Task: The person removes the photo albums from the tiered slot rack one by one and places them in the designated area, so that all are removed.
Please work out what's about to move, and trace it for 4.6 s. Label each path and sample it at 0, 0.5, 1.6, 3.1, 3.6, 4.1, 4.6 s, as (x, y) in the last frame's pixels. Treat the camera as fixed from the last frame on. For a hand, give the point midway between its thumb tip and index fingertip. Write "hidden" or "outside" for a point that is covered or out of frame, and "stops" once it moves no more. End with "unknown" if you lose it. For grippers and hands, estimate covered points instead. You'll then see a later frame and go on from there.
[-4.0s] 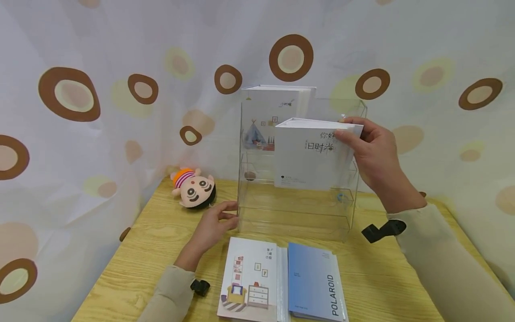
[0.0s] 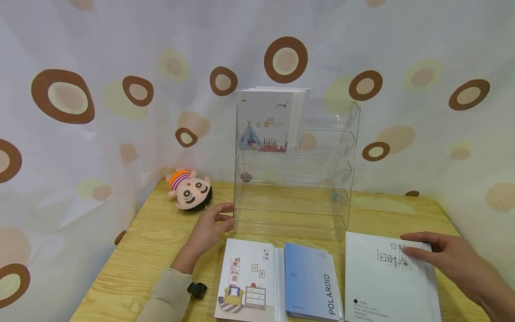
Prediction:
white photo album with black Chinese lettering: (391, 280) (387, 279) (374, 285) stops
right hand: (400, 242) (395, 239) (378, 247) (380, 250) (380, 249) (380, 242) (371, 225)

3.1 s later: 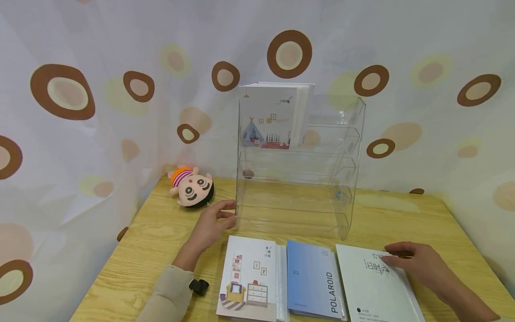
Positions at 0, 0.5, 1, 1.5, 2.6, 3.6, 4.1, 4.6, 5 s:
right hand: (384, 249) (384, 248) (384, 240) (375, 224) (335, 150) (306, 100) (295, 93) (295, 89) (297, 87)

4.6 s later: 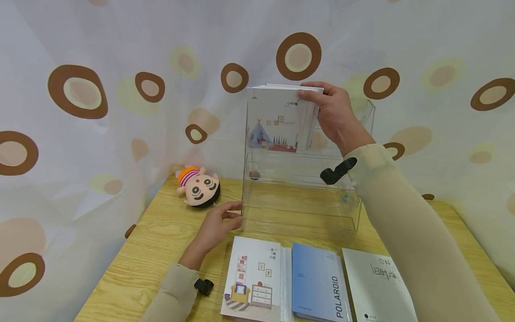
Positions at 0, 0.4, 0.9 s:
photo album with blue teepee illustration: (281, 119) (282, 118) (288, 112)
right hand: (303, 91) (305, 89) (311, 82)

